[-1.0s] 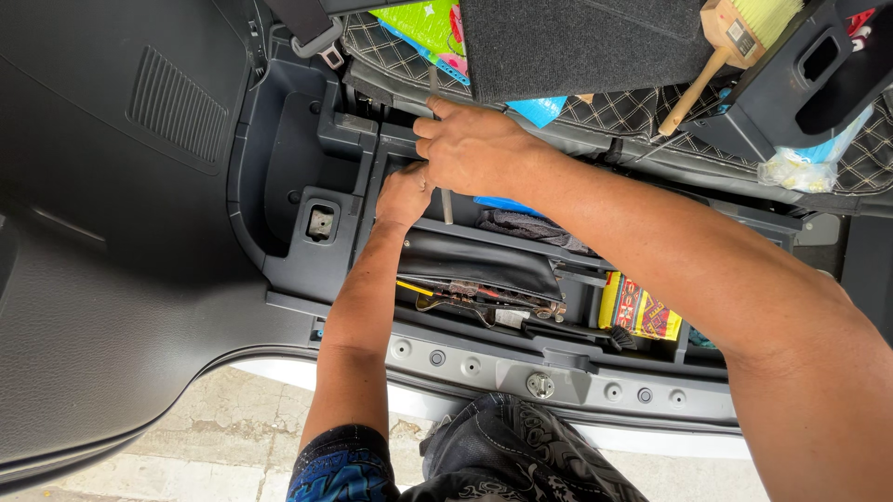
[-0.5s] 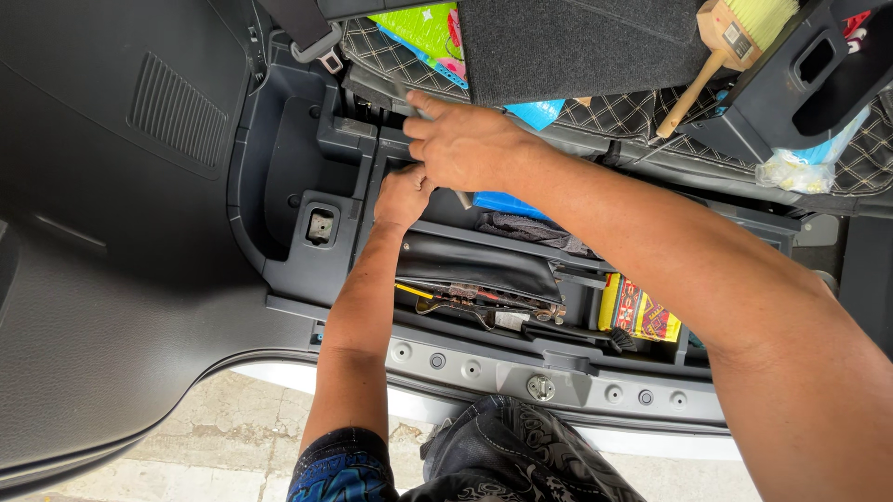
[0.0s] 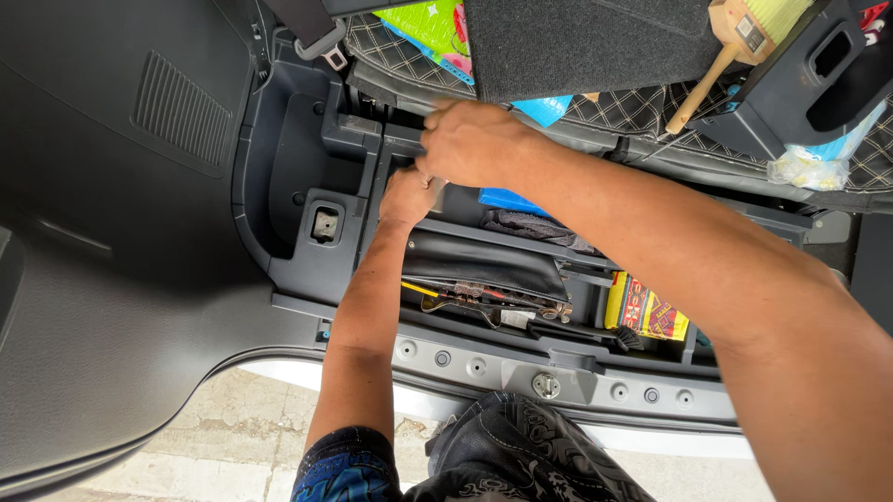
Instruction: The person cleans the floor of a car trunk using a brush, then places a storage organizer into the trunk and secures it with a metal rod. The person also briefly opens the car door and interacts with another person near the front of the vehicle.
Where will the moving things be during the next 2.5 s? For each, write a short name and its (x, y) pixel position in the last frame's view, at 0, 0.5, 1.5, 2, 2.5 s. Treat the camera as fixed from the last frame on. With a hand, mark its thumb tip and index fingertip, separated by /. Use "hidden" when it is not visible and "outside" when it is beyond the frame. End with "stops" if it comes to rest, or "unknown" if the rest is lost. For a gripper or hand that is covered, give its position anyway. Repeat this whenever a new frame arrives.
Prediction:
metal T-handle wrench rod: (440, 170) (456, 164) (452, 157) (454, 160) (463, 148)
right hand: (438, 166)/(426, 154) (451, 158)/(479, 154) (448, 142)/(488, 145) (455, 155)/(476, 130) (452, 136)/(491, 140)

